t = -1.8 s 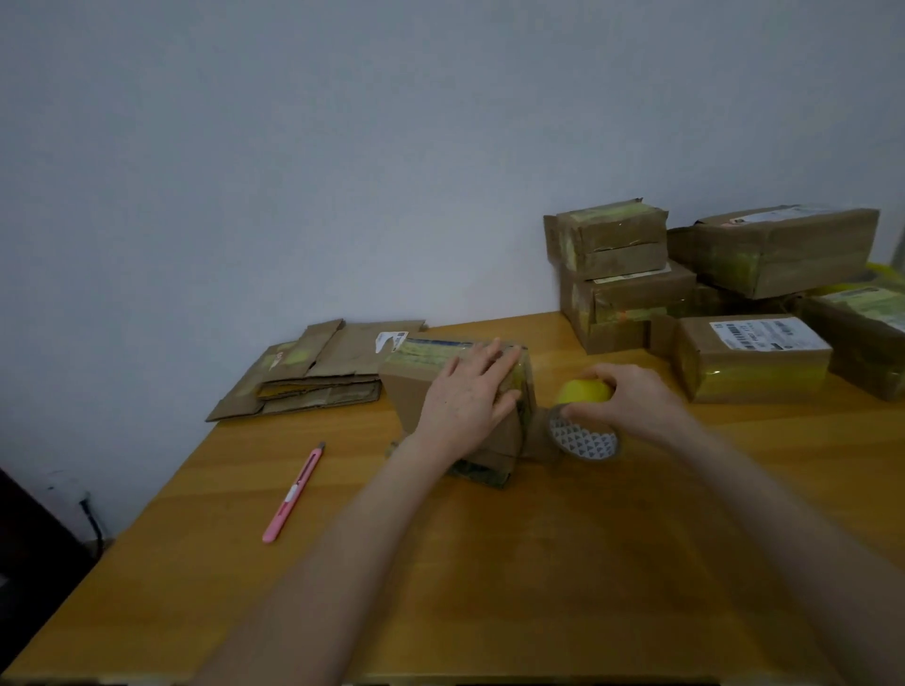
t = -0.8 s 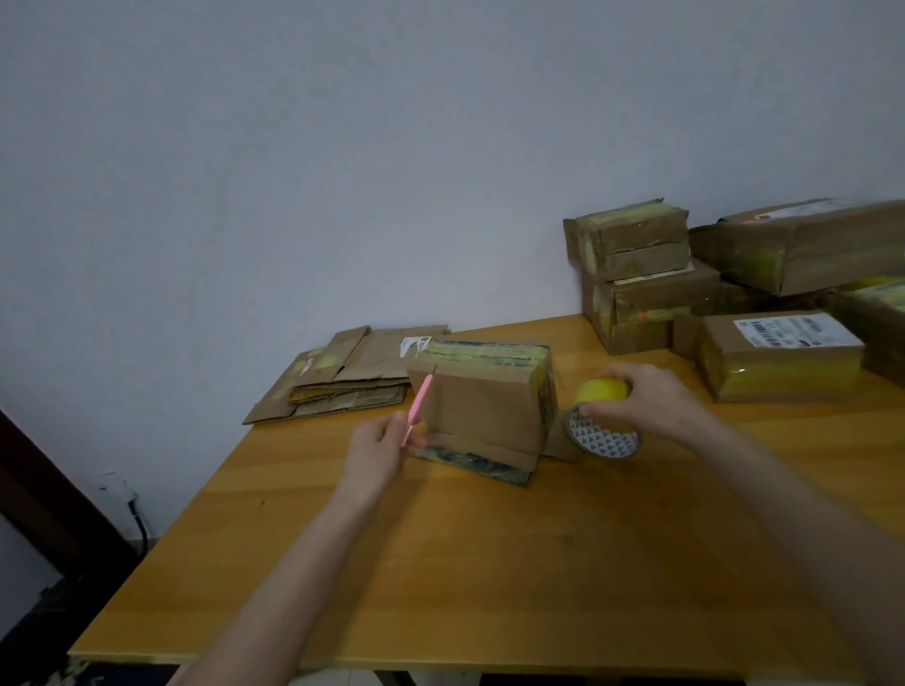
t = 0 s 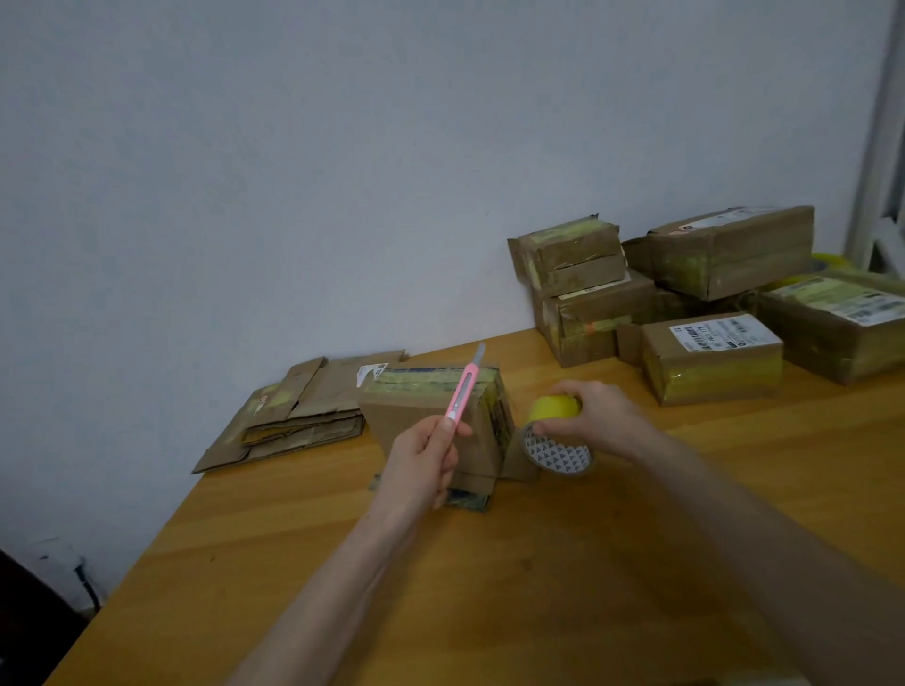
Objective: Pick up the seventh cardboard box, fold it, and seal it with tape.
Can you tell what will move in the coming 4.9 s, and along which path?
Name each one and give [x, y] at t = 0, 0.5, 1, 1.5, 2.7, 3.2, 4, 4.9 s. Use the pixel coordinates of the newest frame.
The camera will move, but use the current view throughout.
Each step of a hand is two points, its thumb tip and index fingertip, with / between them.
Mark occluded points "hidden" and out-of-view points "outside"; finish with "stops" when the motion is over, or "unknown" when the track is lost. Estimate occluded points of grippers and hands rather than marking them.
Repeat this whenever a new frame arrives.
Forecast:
yellow tape roll: [557, 434] [557, 434] [558, 435] [557, 417] [557, 414] [555, 426] [561, 415] [580, 421]
pink utility knife: [458, 400] [445, 390] [502, 385] [496, 388] [495, 400] [490, 411] [480, 417] [477, 521]
left hand: [449, 417]/[470, 432] [445, 412]/[455, 423] [479, 394]/[493, 366] [483, 395]/[485, 377] [490, 403]/[486, 405] [480, 415]/[488, 385] [478, 424]/[487, 391] [522, 451]/[514, 429]
right hand: [531, 427]/[545, 389] [529, 426]/[544, 387] [533, 427]/[550, 389] [543, 418]/[563, 374] [539, 417]/[557, 379] [535, 434]/[549, 385] [545, 408]/[546, 372] [563, 414]/[564, 379]

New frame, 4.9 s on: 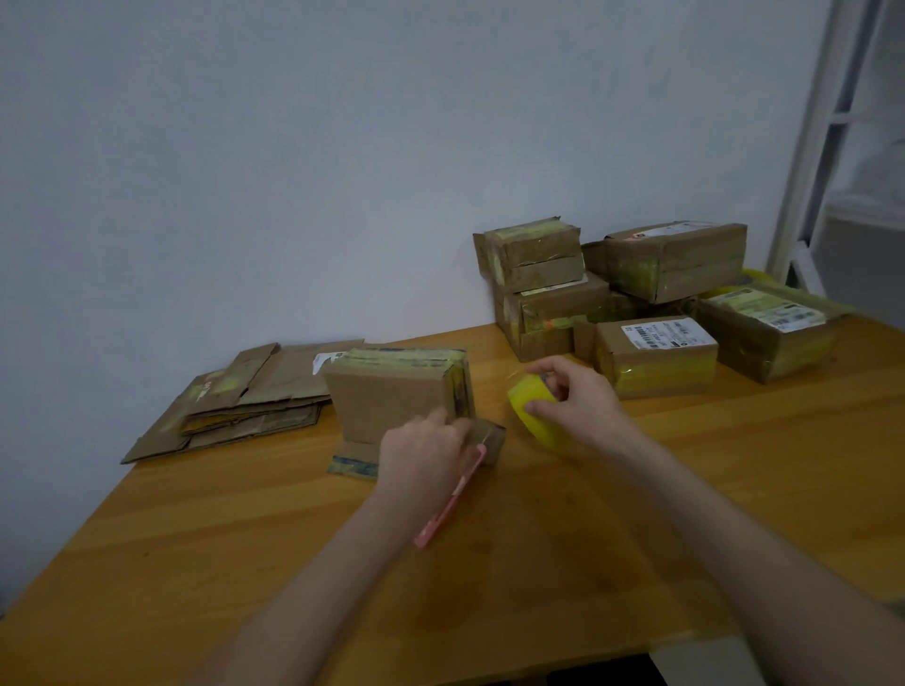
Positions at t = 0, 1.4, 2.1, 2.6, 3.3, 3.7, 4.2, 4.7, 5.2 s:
taped cardboard box with blue stripe: [397, 403] [397, 403] [401, 411] [402, 411] [424, 415] [430, 413] [448, 264] [577, 180] [560, 218]
yellow tape roll: [540, 410] [681, 438] [667, 440] stops
pink utility knife: [451, 496] [504, 550] [209, 522] stops
left hand: [485, 437]/[477, 417] [535, 512]/[512, 506] [223, 496]/[212, 507] [350, 337]/[353, 361] [401, 357]/[349, 354] [350, 368]/[351, 387] [376, 223]/[367, 216] [534, 154]/[534, 124] [513, 210]/[493, 184]
right hand: [525, 403]/[527, 369] [583, 418]/[587, 387] [440, 355]/[479, 338] [418, 358]/[451, 339] [400, 368]/[406, 351] [434, 357]/[474, 344] [493, 257]/[520, 222] [618, 176]/[658, 130] [573, 215]/[586, 182]

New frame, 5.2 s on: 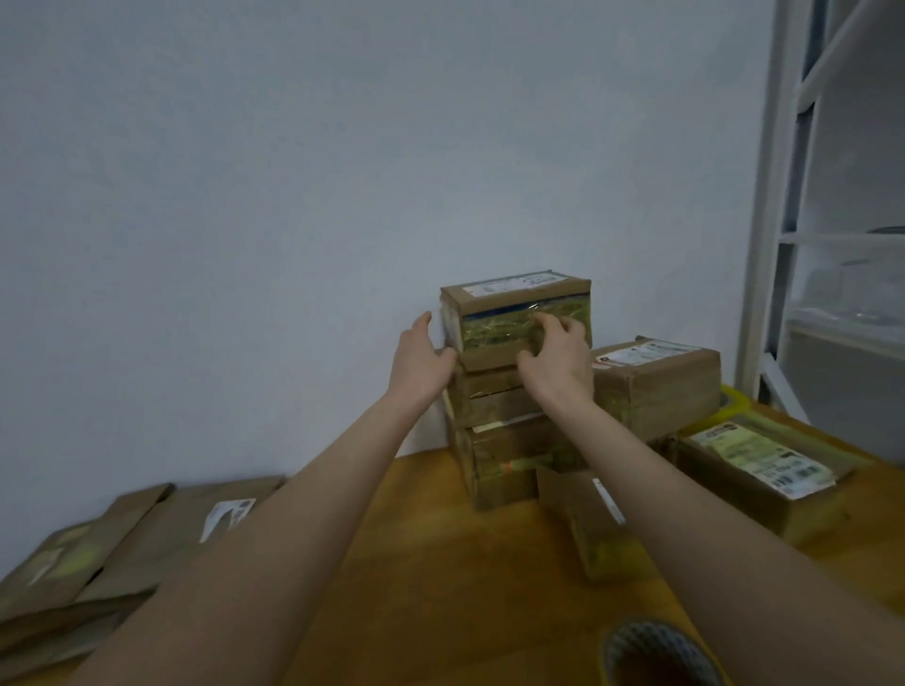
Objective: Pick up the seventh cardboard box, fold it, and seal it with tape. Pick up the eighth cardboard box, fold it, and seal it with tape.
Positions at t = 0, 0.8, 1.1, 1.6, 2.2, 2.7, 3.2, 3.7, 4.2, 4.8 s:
taped cardboard box with blue stripe: [516, 321] [527, 302] stops
cardboard box with torn white label: [156, 540] [168, 541] [179, 515] [292, 610] [281, 652] [281, 659] [283, 669] [301, 669] [303, 671] [301, 663]
left hand: [453, 342]/[430, 309] [120, 580]/[120, 572] [73, 544]/[40, 535] [188, 628]/[118, 524] outside/[106, 562] outside/[156, 604] outside/[167, 603] [158, 638]/[201, 592] [198, 678]/[227, 578] outside
right hand: [524, 349]/[537, 310] [213, 543]/[243, 539] [236, 530]/[236, 525] [323, 633]/[380, 516] [303, 664]/[402, 489] outside/[371, 519] [312, 625]/[327, 565] [326, 578]/[320, 544] [274, 678]/[316, 549] outside/[301, 589]

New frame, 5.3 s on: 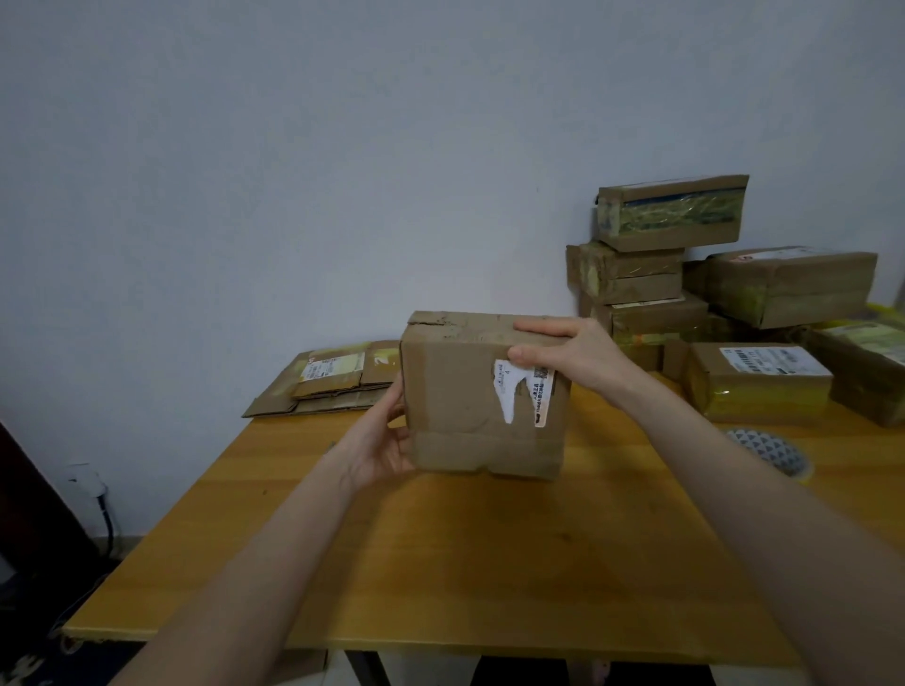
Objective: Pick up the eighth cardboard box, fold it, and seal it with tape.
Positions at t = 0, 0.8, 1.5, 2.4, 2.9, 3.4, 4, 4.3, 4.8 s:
cardboard box with torn white label: [485, 396] [480, 414] [476, 409] [507, 431] [509, 435] [519, 443] [500, 428] stops
yellow tape roll: [769, 454] [769, 454] [769, 454] [769, 454] [769, 454] [699, 425] [533, 339] [567, 307] [512, 325]
left hand: [410, 379]/[428, 406] [449, 376]/[423, 320] [479, 408]/[484, 336] [520, 428]/[517, 361] [531, 418]/[522, 364] [538, 424]/[525, 364] [510, 421]/[474, 351] [508, 424]/[476, 358] [508, 417]/[483, 365]
right hand: [505, 352]/[510, 323] [485, 386]/[498, 354] [476, 383]/[486, 350] [536, 391]/[537, 370] [569, 393]/[578, 367] [702, 401]/[700, 411] [551, 292]/[541, 320] [611, 292]/[589, 297] [533, 277]/[523, 310]

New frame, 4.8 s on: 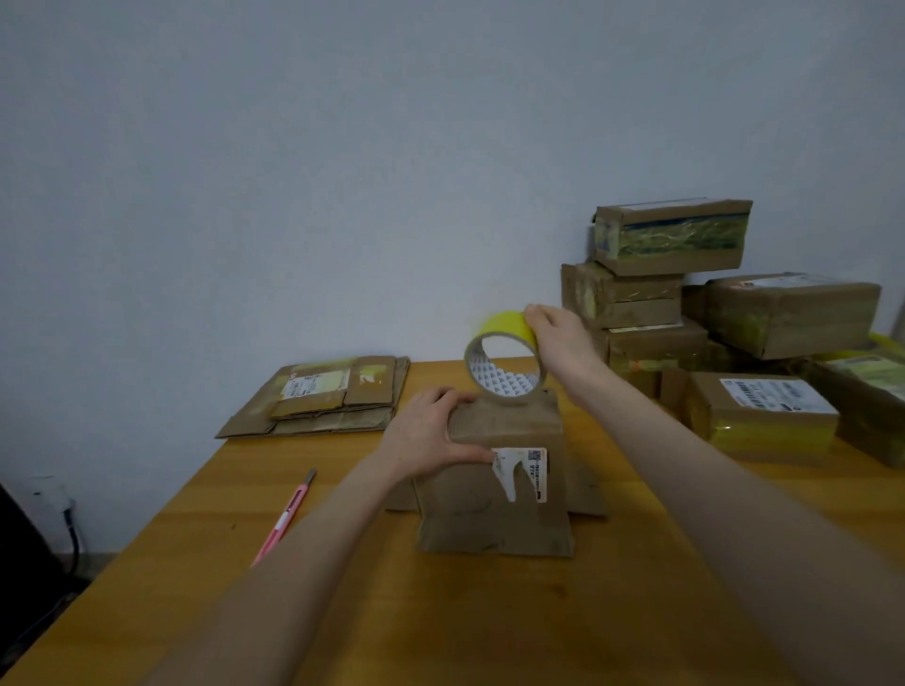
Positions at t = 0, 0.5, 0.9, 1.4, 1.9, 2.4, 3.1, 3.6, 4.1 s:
cardboard box with torn white label: [492, 474] [490, 476] [490, 476] [490, 476] [490, 476] [497, 478] [483, 455] [496, 462] [504, 448]
yellow tape roll: [506, 356] [486, 377] [478, 375] [465, 376] [461, 385] [460, 381] [608, 371] [606, 359] [614, 345]
left hand: [500, 453]/[474, 392] [448, 343]/[444, 367] [440, 354]/[431, 378] [391, 381]/[393, 392] [411, 449]/[413, 454] [466, 451]/[448, 394] [447, 433]/[446, 380] [511, 438]/[504, 384] [547, 394]/[532, 348]
right hand: [528, 303]/[517, 338] [474, 321]/[480, 349] [473, 372]/[477, 342] [474, 368]/[457, 334] [470, 373]/[458, 343] [467, 386]/[472, 345] [595, 344]/[594, 333] [615, 332]/[605, 347] [643, 325]/[614, 345]

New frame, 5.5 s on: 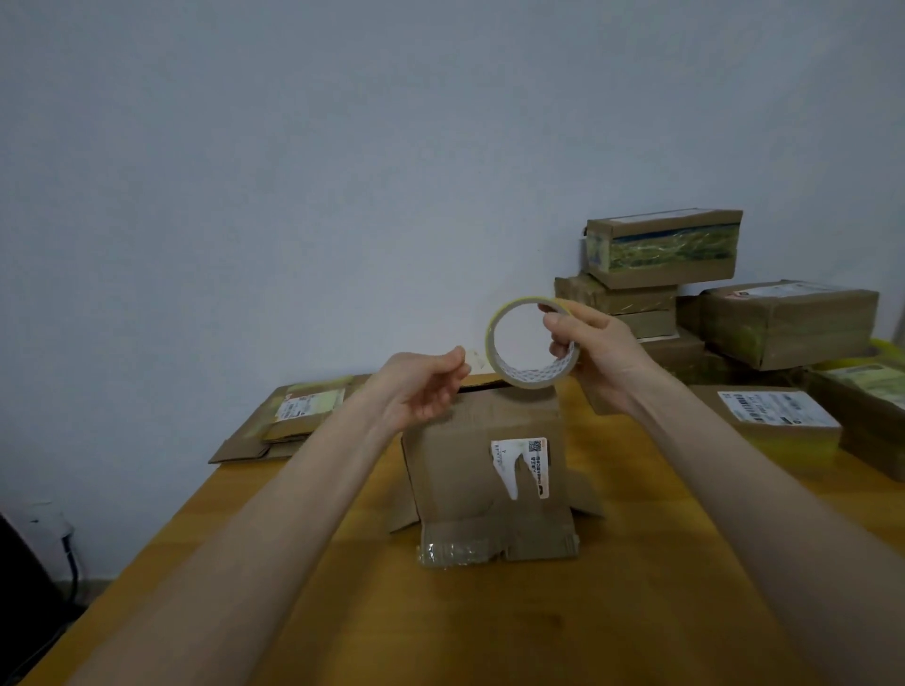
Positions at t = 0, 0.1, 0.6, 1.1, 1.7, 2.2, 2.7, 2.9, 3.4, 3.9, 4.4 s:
cardboard box with torn white label: [488, 470] [488, 470] [488, 470] [488, 470] [488, 470] [475, 491] [478, 491] [478, 486] [477, 484] stops
yellow tape roll: [532, 342] [528, 340] [524, 340] [495, 377] [492, 396] [487, 397] [510, 381] [568, 369] [522, 360] [500, 359] [496, 331]
left hand: [472, 354]/[470, 366] [461, 353]/[455, 365] [394, 331]/[392, 342] [368, 393]/[364, 398] [379, 436]/[382, 444] [440, 435]/[411, 384] [455, 474]/[446, 387] [456, 470]/[456, 401] [464, 408]/[459, 410] [455, 380]/[450, 398] [448, 389]/[446, 398]
right hand: [538, 322]/[532, 310] [535, 323]/[531, 303] [512, 329]/[506, 290] [464, 367]/[465, 337] [470, 376]/[483, 356] [462, 380]/[472, 358] [508, 365]/[508, 344] [552, 342]/[551, 321] [516, 331]/[521, 313] [495, 332]/[502, 314] [504, 307]/[507, 295]

